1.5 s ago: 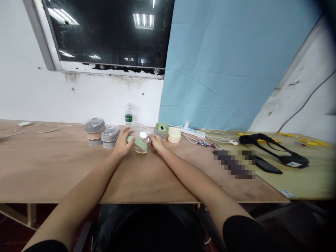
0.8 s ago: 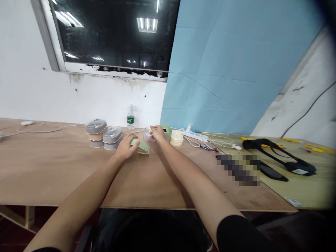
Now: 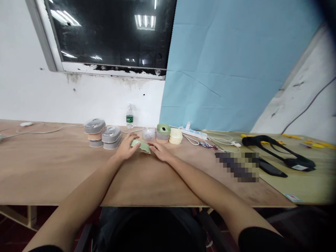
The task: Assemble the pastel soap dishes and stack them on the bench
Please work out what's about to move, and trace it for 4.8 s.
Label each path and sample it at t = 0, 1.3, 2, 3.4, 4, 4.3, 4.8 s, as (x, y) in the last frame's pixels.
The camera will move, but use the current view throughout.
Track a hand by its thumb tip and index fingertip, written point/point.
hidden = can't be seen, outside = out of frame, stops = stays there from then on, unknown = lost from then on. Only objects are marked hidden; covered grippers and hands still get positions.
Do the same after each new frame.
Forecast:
green soap dish shell: (142, 146) (147, 119) (163, 127) stops
cream soap dish base: (145, 152) (147, 156) (148, 154) (188, 126) (177, 133) stops
clear soap dish lid: (111, 131) (111, 131) (111, 131) (117, 131) (116, 131) (120, 133) (142, 144)
gray soap dish shell: (111, 136) (111, 136) (111, 136) (117, 134) (116, 134) (121, 137) (142, 148)
left hand: (140, 144)/(139, 138) (148, 145)/(147, 136) (149, 162)/(146, 147) (123, 136)/(117, 129) (122, 138)/(114, 131) (125, 139)/(119, 132) (145, 150)/(143, 141)
right hand: (150, 148)/(147, 144) (152, 132)/(147, 129) (166, 129)/(162, 128) (190, 132)/(191, 133) (180, 136)/(182, 134) (181, 136)/(183, 134) (167, 141)/(166, 136)

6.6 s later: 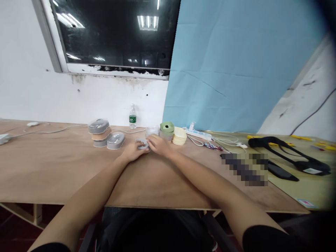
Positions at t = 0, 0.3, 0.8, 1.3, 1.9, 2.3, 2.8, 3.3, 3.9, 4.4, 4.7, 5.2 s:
gray soap dish shell: (143, 146) (148, 139) (148, 136) (143, 133) (145, 135) (148, 134) (162, 121) (165, 124) stops
cream soap dish base: hidden hidden (151, 141) (189, 121) (181, 131) stops
clear soap dish lid: (116, 137) (116, 137) (116, 137) (116, 137) (116, 137) (116, 137) (116, 137) (118, 136) (132, 140) stops
gray soap dish shell: (116, 142) (116, 142) (116, 142) (116, 142) (116, 142) (116, 142) (116, 142) (116, 142) (133, 144) stops
left hand: (148, 150)/(146, 146) (147, 141)/(149, 141) (145, 139)/(146, 145) (141, 137)/(143, 138) (145, 140)/(146, 135) (146, 143)/(146, 133) (138, 141)/(134, 134) (132, 144)/(126, 138) (137, 144)/(129, 138) stops
right hand: (149, 141)/(145, 139) (150, 146)/(152, 139) (149, 148)/(149, 148) (189, 133)/(186, 131) (185, 136)/(183, 132) (152, 151)/(149, 142) (168, 124)/(163, 122) (166, 129)/(167, 126) (166, 128)/(168, 127) (166, 129)/(169, 128) (165, 129)/(169, 129) (170, 126)/(168, 125)

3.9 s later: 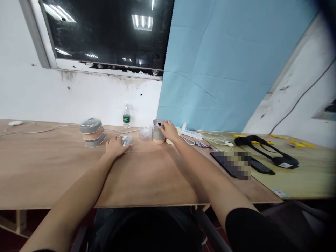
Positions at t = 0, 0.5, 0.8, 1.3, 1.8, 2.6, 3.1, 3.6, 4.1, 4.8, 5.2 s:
clear soap dish lid: (126, 139) (126, 138) (126, 138) (126, 139) (127, 139) (130, 134) (138, 133) (144, 131) stops
gray soap dish shell: (127, 143) (127, 142) (127, 143) (127, 143) (127, 143) (134, 146) (136, 147) (135, 144) (134, 140) (131, 133) (135, 133)
cream soap dish base: hidden hidden hidden hidden hidden hidden hidden hidden hidden (177, 109) (174, 129)
left hand: (131, 144)/(123, 137) (132, 144)/(123, 137) (132, 144)/(123, 137) (131, 144)/(123, 137) (131, 144)/(123, 137) (132, 137)/(127, 134) unknown
right hand: (160, 128)/(161, 126) (159, 129)/(162, 128) (159, 129)/(163, 128) (164, 126)/(161, 124) (165, 126)/(161, 124) (141, 153)/(139, 147) (134, 143)/(129, 137) (147, 129)/(143, 127) (141, 141)/(142, 140) (176, 126)/(173, 125) (178, 132)/(175, 131)

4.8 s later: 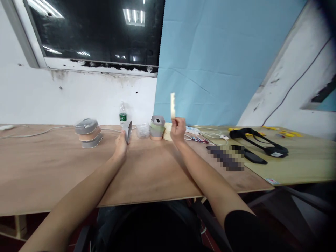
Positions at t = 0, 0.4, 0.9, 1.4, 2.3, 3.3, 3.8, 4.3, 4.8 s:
gray soap dish shell: (128, 132) (132, 132) (131, 132) (141, 126) (156, 118) stops
cream soap dish base: (173, 106) (171, 126) stops
clear soap dish lid: (86, 124) (86, 124) (86, 124) (86, 124) hidden (140, 142) (142, 141) (143, 146) (143, 142)
gray soap dish shell: (86, 129) (86, 129) (86, 129) (86, 129) hidden (140, 146) (140, 149) stops
left hand: (123, 130)/(129, 136) (129, 132)/(132, 139) (127, 132)/(132, 138) (142, 141)/(142, 133) unknown
right hand: (172, 123)/(170, 122) (175, 129)/(172, 128) (167, 131)/(167, 127) (146, 133)/(141, 130) (161, 121)/(157, 118) (150, 147)/(147, 137) (154, 140)/(151, 141) (155, 141)/(150, 134) (153, 140)/(151, 134)

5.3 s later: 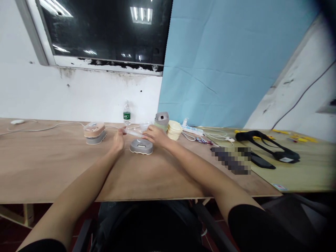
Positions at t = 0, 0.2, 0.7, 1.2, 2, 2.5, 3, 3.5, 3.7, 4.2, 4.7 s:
clear soap dish lid: (134, 132) (145, 122) (145, 125) stops
gray soap dish shell: (142, 146) (142, 146) (142, 147) (142, 143) (142, 131) (142, 140) (143, 144) stops
cream soap dish base: (142, 153) (142, 153) (144, 154) (143, 148) (147, 139) (186, 121) (176, 125) stops
left hand: (120, 129)/(126, 127) (125, 131)/(127, 130) (140, 149)/(138, 140) (141, 147)/(137, 140) (137, 134)/(136, 137) (133, 134)/(131, 146) (137, 137)/(132, 147) stops
right hand: (143, 137)/(142, 135) (138, 121)/(138, 119) (142, 123)/(140, 121) (147, 151)/(147, 136) (159, 137)/(158, 137) (190, 129)/(192, 127) (181, 130)/(181, 128) unknown

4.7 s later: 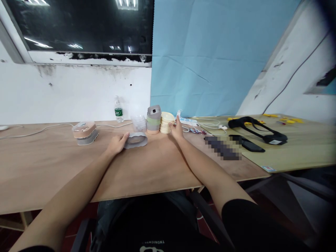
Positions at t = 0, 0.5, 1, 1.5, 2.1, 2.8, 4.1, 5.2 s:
gray soap dish shell: (136, 141) (139, 138) (143, 138) (144, 138) (150, 138) hidden (154, 139) (154, 139)
clear soap dish lid: (83, 127) (83, 127) (83, 127) (88, 126) (134, 138) (135, 140) (136, 117) (137, 119)
peach soap dish shell: (84, 132) (84, 132) (84, 132) (88, 131) (134, 142) (132, 145) (135, 142) hidden
cream soap dish base: hidden hidden hidden hidden (135, 148) hidden (139, 146) (155, 129)
left hand: (128, 133)/(126, 144) (132, 137)/(128, 130) (103, 128)/(94, 122) (95, 130)/(83, 124) (130, 146)/(127, 134) (123, 128)/(127, 132) (135, 145)/(132, 138) unknown
right hand: (170, 123)/(175, 117) (153, 134)/(152, 124) (146, 143)/(143, 138) (147, 141)/(144, 139) (147, 140)/(146, 137) (144, 140)/(140, 136) (136, 121)/(137, 116) (167, 130)/(166, 126)

